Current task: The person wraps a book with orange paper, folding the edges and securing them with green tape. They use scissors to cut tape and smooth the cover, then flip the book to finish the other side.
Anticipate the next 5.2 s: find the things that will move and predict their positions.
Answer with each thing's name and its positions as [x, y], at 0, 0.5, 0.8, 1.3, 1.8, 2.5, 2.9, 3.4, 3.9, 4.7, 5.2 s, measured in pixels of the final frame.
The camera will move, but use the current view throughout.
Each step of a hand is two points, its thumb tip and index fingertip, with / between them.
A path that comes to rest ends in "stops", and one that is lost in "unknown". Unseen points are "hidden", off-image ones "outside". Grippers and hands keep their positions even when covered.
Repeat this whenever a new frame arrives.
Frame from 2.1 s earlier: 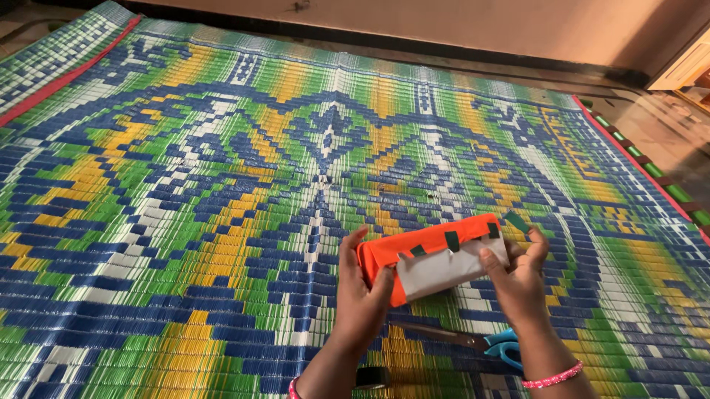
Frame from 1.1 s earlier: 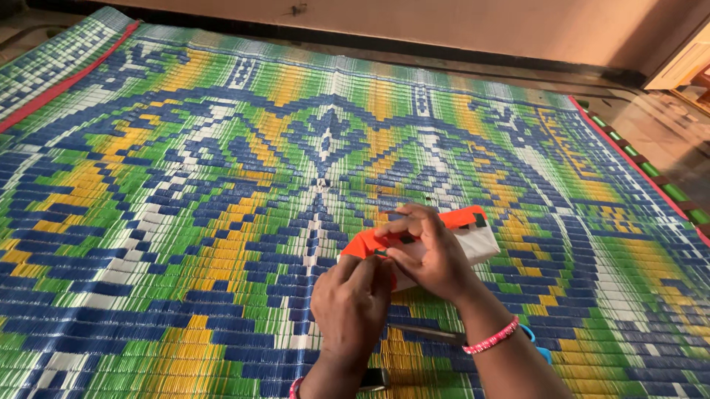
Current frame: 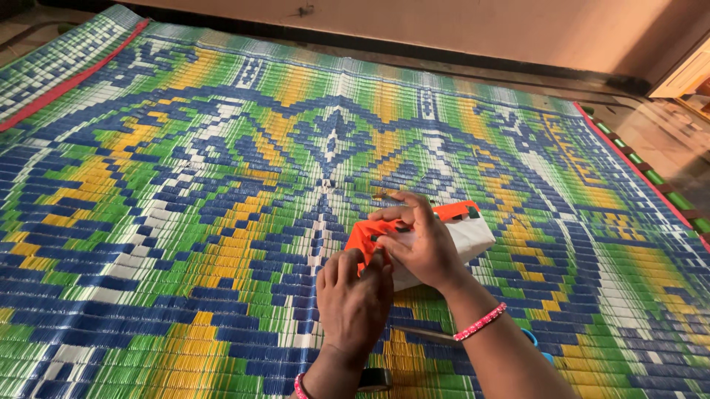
box-shaped book wrapped in orange and white paper: [419, 244] [419, 241] [419, 242] [419, 243] [419, 248] [414, 257] [414, 256] [415, 257] [417, 256] [419, 251] [421, 250]
piece of dark green tape: [383, 196] hidden hidden hidden [404, 236] [394, 249] [387, 252] [388, 252] [384, 250] stops
left hand: [387, 267]/[381, 249] [392, 269]/[377, 247] [392, 268]/[380, 255] [374, 273]/[367, 240] [377, 278]/[365, 248] [375, 272]/[368, 253] [375, 272]/[366, 252] [375, 274]/[368, 253] [377, 275]/[370, 252] [375, 274]/[368, 253] [373, 272]/[372, 245]
right hand: [379, 239]/[394, 194] [378, 229]/[393, 196] [379, 237]/[390, 203] [387, 260]/[389, 232] [408, 245]/[402, 226] [406, 260]/[393, 242] [396, 257]/[387, 248] [401, 250]/[397, 249] [391, 257]/[385, 247] [392, 257]/[384, 249] [407, 261]/[381, 249]

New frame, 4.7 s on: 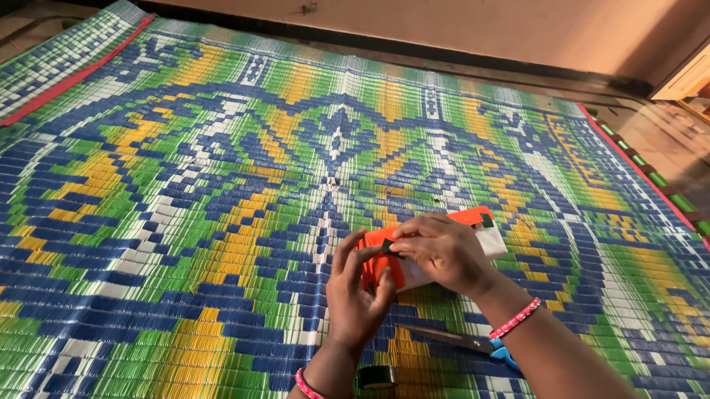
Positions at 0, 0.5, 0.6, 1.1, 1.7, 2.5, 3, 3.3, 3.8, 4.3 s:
piece of dark green tape: [387, 246] [391, 244] [391, 244] [392, 246] [394, 246] [396, 248] [399, 253] [401, 254] [396, 251] [397, 250]
left hand: [384, 272]/[377, 252] [382, 271]/[382, 244] [383, 271]/[381, 241] [381, 269]/[373, 239] [382, 266]/[375, 235] [380, 270]/[383, 243] [377, 275]/[386, 243] [382, 275]/[387, 242] [392, 276]/[380, 238] [396, 277]/[373, 232]
right hand: [402, 255]/[395, 247] [416, 260]/[391, 248] [416, 259]/[391, 244] [416, 260]/[398, 236] [422, 270]/[403, 231] [416, 275]/[417, 238] [422, 271]/[435, 234] [414, 273]/[420, 241] [426, 266]/[438, 242] [428, 263]/[430, 242]

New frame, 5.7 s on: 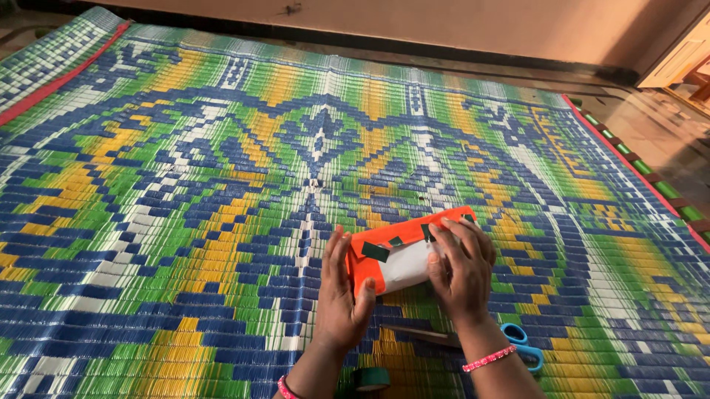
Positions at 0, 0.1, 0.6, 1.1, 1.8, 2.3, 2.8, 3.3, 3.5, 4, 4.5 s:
box-shaped book wrapped in orange and white paper: [414, 250] [414, 250] [410, 249] [409, 245] [410, 248] [436, 256] [427, 261] [434, 243] [437, 245] [437, 250] [414, 250]
piece of dark green tape: [376, 252] [376, 252] [375, 249] [376, 241] [360, 220] [380, 260] hidden hidden hidden hidden hidden
left hand: [371, 275]/[347, 234] [373, 276]/[346, 233] [370, 275]/[342, 232] [379, 288]/[335, 233] [376, 279]/[332, 232] [374, 282]/[345, 233] [364, 282]/[340, 250] [334, 252]/[337, 229] [378, 279]/[354, 225] [397, 296]/[357, 229] [383, 270]/[333, 224]
right hand: [431, 252]/[435, 227] [432, 251]/[436, 229] [452, 246]/[461, 219] [450, 243]/[460, 216] [454, 243]/[476, 205] [564, 255]/[514, 233] [538, 265]/[496, 217] [541, 280]/[516, 214] [546, 274]/[514, 219] [523, 248]/[487, 228] [498, 238]/[447, 231]

